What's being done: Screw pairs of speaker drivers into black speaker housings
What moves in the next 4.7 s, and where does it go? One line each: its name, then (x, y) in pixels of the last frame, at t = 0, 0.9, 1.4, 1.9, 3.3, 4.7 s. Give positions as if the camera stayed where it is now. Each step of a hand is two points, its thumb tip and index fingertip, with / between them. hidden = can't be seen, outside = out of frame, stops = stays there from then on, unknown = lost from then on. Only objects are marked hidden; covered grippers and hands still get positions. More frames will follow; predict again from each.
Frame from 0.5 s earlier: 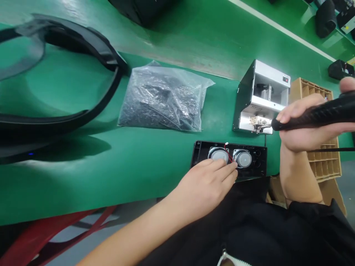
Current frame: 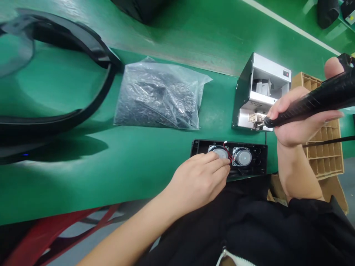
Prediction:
black electric screwdriver: (312, 135) (283, 184) (277, 181) (277, 182) (275, 186) (257, 212)
left hand: (227, 170)/(228, 172) (228, 177)/(226, 175) (228, 176)/(227, 175) (229, 177)/(226, 176) (222, 178)/(223, 178) (221, 179)/(206, 187)

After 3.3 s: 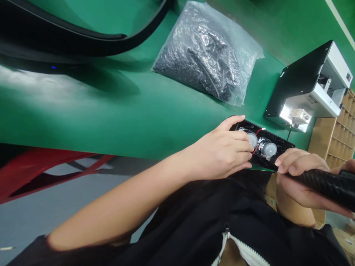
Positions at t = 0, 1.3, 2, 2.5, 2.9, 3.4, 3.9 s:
black electric screwdriver: (327, 185) (317, 204) outside outside outside outside outside
left hand: (253, 162)/(250, 162) (253, 163)/(232, 165) (244, 143)/(247, 148) (250, 143)/(250, 142) (246, 147)/(247, 145) (256, 145)/(252, 139) (253, 143)/(250, 138)
right hand: outside (309, 207)/(287, 180) outside outside outside outside outside

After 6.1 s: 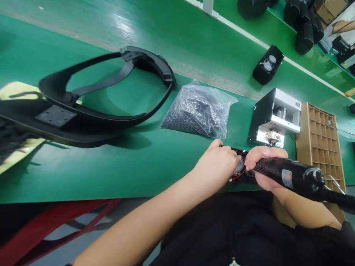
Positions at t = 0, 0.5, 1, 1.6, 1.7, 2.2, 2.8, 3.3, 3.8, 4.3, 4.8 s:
black electric screwdriver: (280, 173) hidden hidden (345, 148) (343, 141) (331, 125) (345, 161) (336, 190) (327, 199) (314, 189) (294, 180)
black speaker housing with two drivers: (244, 166) (242, 166) (243, 167) (243, 168) (244, 168) (245, 168) (253, 167) (249, 169) (247, 169) stops
left hand: (234, 164)/(233, 167) (233, 164)/(231, 168) (232, 166)/(233, 165) (230, 166)/(234, 161) (231, 167)/(236, 160) (234, 166)/(237, 160) (262, 175)/(261, 164) (254, 185)/(254, 188) (249, 186)/(244, 193) (236, 172)/(240, 168) (234, 165)/(234, 168)

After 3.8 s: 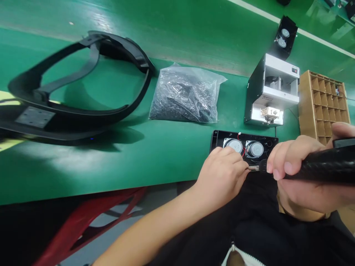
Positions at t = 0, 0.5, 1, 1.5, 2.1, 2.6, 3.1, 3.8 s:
black electric screwdriver: (325, 166) (311, 157) (290, 151) (276, 150) (274, 180) (277, 173) (284, 157) (286, 148)
left hand: (247, 166)/(243, 173) (232, 153)/(236, 150) (230, 148)/(231, 151) (230, 150)/(230, 153) (229, 151)/(229, 154) (232, 152)/(230, 156) (229, 150)/(229, 155) (232, 147)/(232, 152)
right hand: outside/(338, 129) outside/(321, 128) (327, 176)/(297, 128) (304, 173)/(281, 128) (263, 176)/(256, 176) (314, 200)/(284, 146) (323, 181)/(288, 133) (314, 172)/(297, 126)

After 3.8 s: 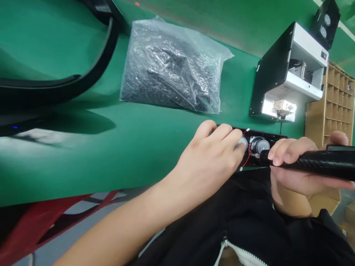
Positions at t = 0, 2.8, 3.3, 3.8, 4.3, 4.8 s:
black electric screwdriver: (319, 162) hidden (302, 208) (351, 165) outside outside
black speaker housing with two drivers: (250, 148) (250, 146) (250, 148) (250, 149) (249, 147) (260, 146)
left hand: (239, 146)/(237, 151) (231, 144)/(232, 149) (232, 148)/(232, 154) (234, 149)/(234, 150) (235, 159)/(231, 125) (247, 162)/(242, 127)

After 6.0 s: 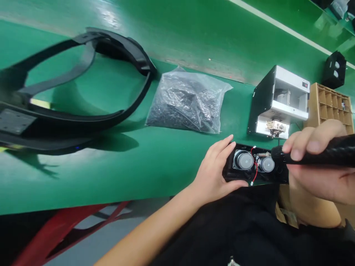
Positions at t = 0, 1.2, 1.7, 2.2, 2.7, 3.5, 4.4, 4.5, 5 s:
black electric screwdriver: hidden (271, 154) (272, 196) (272, 188) (279, 160) (351, 107) (322, 185) (323, 191) (324, 202)
black speaker housing with two drivers: (256, 164) (249, 164) (247, 163) (247, 163) (251, 164) (259, 164) (257, 167) stops
left hand: (246, 183)/(235, 143) (248, 191)/(233, 141) (250, 185)/(234, 141) (250, 190)/(231, 140) (249, 189)/(232, 139) (248, 182)/(235, 140) (252, 195)/(246, 157) (252, 195)/(247, 164) (245, 181)/(246, 183)

